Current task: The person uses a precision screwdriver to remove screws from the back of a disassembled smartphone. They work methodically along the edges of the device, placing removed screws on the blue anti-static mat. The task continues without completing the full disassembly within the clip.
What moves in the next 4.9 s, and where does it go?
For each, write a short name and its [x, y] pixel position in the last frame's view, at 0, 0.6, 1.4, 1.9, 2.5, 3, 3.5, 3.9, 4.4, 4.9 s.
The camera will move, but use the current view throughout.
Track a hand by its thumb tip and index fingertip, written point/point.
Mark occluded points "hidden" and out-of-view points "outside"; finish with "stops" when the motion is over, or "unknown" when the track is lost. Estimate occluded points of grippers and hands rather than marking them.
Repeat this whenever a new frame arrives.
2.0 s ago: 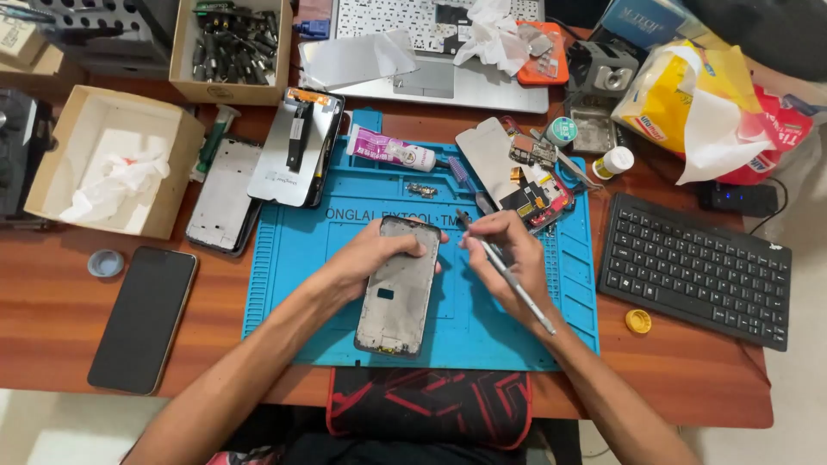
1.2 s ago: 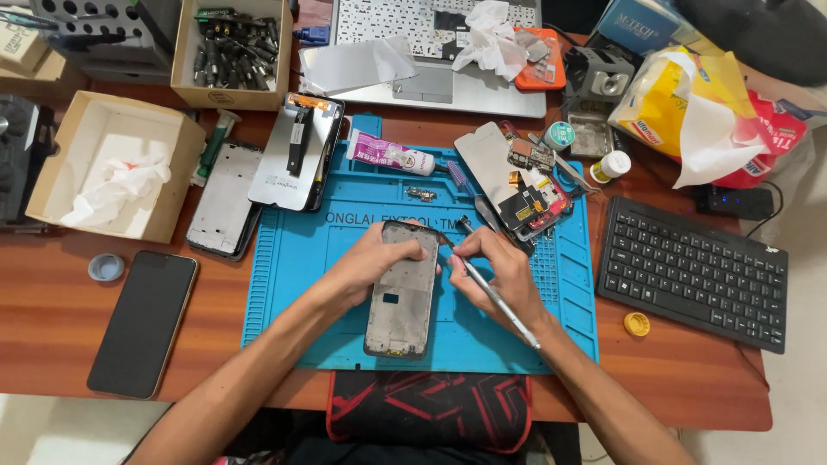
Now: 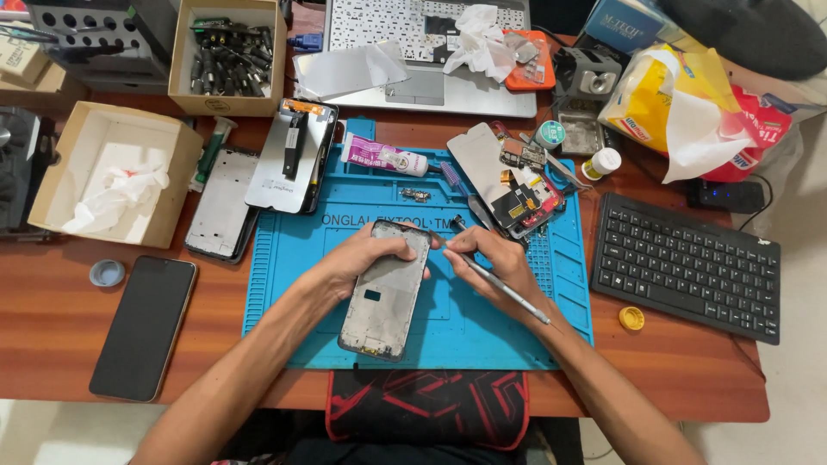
gray smartphone chassis frame: [385, 292] [386, 288] [389, 287] [392, 286] [394, 293] [396, 289] [406, 296] [421, 298] stops
slim silver precision tool: [498, 283] [501, 280] [483, 295] [479, 296] [492, 287] [488, 277] [478, 267] [475, 271] stops
left hand: [417, 259]/[422, 245] [423, 255]/[426, 243] [427, 253]/[423, 246] [433, 248]/[426, 242] [437, 255]/[424, 244] [441, 253]/[427, 239] [429, 260]/[439, 258] [423, 267]/[441, 253] [427, 267]/[444, 264] [430, 270]/[440, 274]
right hand: [447, 251]/[454, 251] [449, 249]/[451, 244] [446, 260]/[447, 261] [441, 261]/[444, 260] [443, 251]/[447, 247] [452, 231]/[444, 227] [440, 242]/[441, 241] [454, 241]/[453, 239] [451, 245]/[453, 243] [455, 247]/[459, 249]

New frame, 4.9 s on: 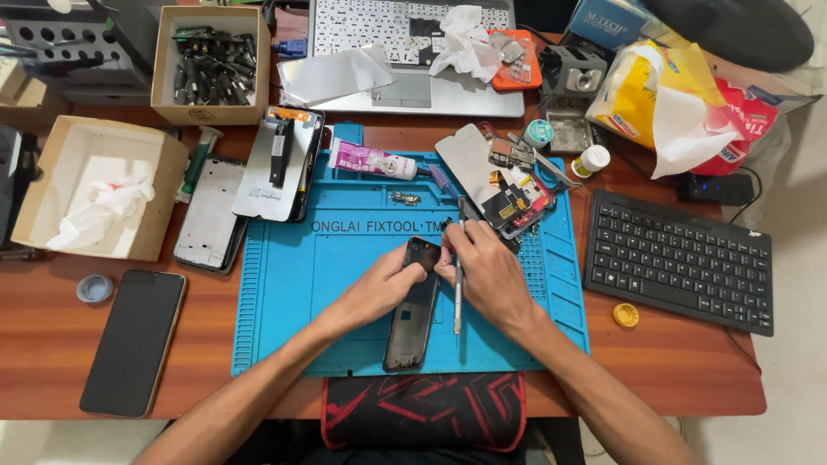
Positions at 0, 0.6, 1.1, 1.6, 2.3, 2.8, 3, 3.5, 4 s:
gray smartphone chassis frame: [412, 305] [412, 304] [411, 303] [411, 302] [398, 290] [401, 296] [403, 300] stops
slim silver precision tool: [459, 271] [458, 272] [459, 271] [459, 272] [474, 265] [469, 271] [464, 274] stops
left hand: [419, 273]/[430, 276] [420, 272]/[432, 275] [421, 272]/[432, 273] [418, 270]/[433, 270] [423, 247]/[425, 243] [413, 257]/[412, 249] [411, 262]/[421, 271] stops
right hand: [444, 249]/[448, 251] [442, 248]/[444, 253] [443, 249]/[447, 254] [444, 246]/[446, 252] [447, 230]/[436, 227] [438, 247]/[437, 243] [440, 248]/[443, 243] [441, 250]/[444, 248] [440, 252]/[447, 252]

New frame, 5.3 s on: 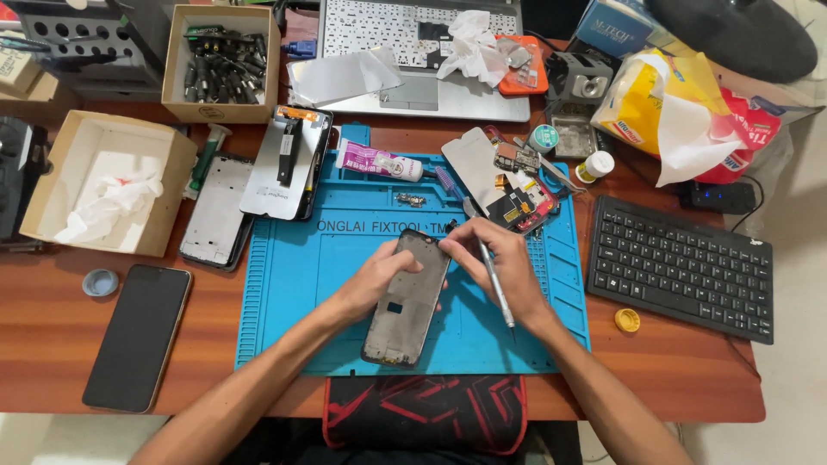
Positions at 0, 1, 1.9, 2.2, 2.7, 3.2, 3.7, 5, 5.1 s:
slim silver precision tool: [491, 269] [484, 275] [489, 269] [492, 268] [489, 268] [491, 267] [490, 270] [508, 257] [506, 260]
left hand: [448, 263]/[443, 247] [415, 271]/[420, 283] [422, 269]/[418, 280] [429, 269]/[426, 282] [430, 278]/[431, 290] [433, 280]/[433, 295] [431, 277]/[432, 286] [410, 255]/[440, 251] [412, 257]/[438, 251]
right hand: [444, 242]/[443, 246] [445, 257]/[449, 259] [446, 253]/[446, 253] [446, 252]/[444, 249] [452, 253]/[445, 245] [451, 251]/[444, 247] [454, 250]/[444, 245] [481, 223]/[463, 221] [468, 229]/[456, 226]

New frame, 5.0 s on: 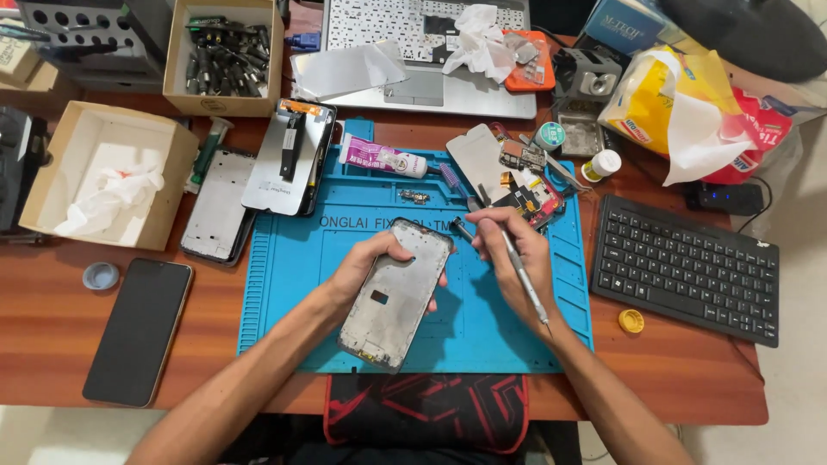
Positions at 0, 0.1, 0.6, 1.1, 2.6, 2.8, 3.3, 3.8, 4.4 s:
gray smartphone chassis frame: [395, 293] [397, 294] [408, 296] [411, 300] [406, 292] [404, 292] [408, 308] [410, 294] [395, 271]
slim silver precision tool: [513, 257] [511, 260] [488, 273] [474, 283] [499, 269] [505, 257] [484, 278] [470, 281] [483, 281]
left hand: [413, 253]/[443, 250] [415, 256]/[442, 249] [431, 270]/[444, 275] [424, 267]/[430, 278] [435, 259]/[442, 237] [430, 253]/[435, 229] [426, 269]/[443, 253] [429, 272]/[432, 249] [434, 299]/[433, 235]
right hand: [486, 222]/[467, 219] [472, 228]/[460, 225] [451, 245]/[449, 243] [453, 251]/[455, 251] [475, 235]/[473, 250] [477, 222]/[473, 233] [441, 250]/[438, 243] [442, 257]/[455, 261] [452, 245]/[462, 256]

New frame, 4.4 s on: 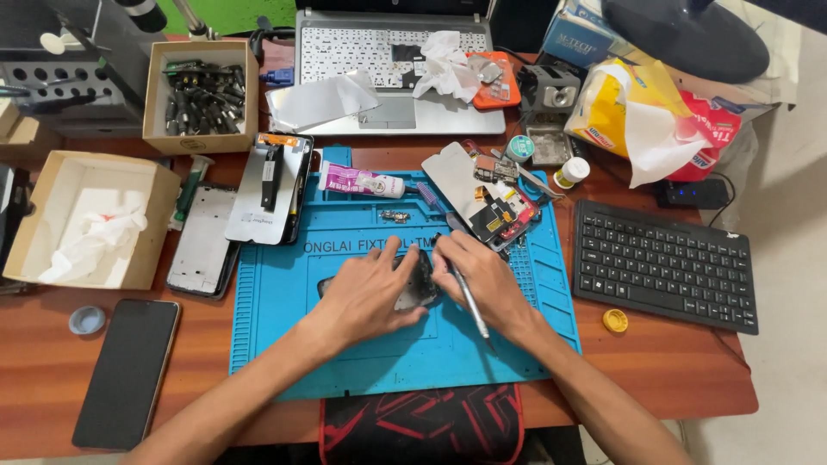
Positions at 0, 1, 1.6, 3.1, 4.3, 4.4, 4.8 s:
slim silver precision tool: [465, 292] [442, 305] [446, 305] [447, 299] stops
left hand: [420, 313]/[414, 251] [414, 294]/[386, 239] [406, 278]/[390, 239] [412, 299]/[382, 240] [422, 294]/[388, 242] stops
right hand: [431, 260]/[443, 269] [423, 291]/[421, 284] [424, 289]/[426, 285] [426, 287]/[428, 282] stops

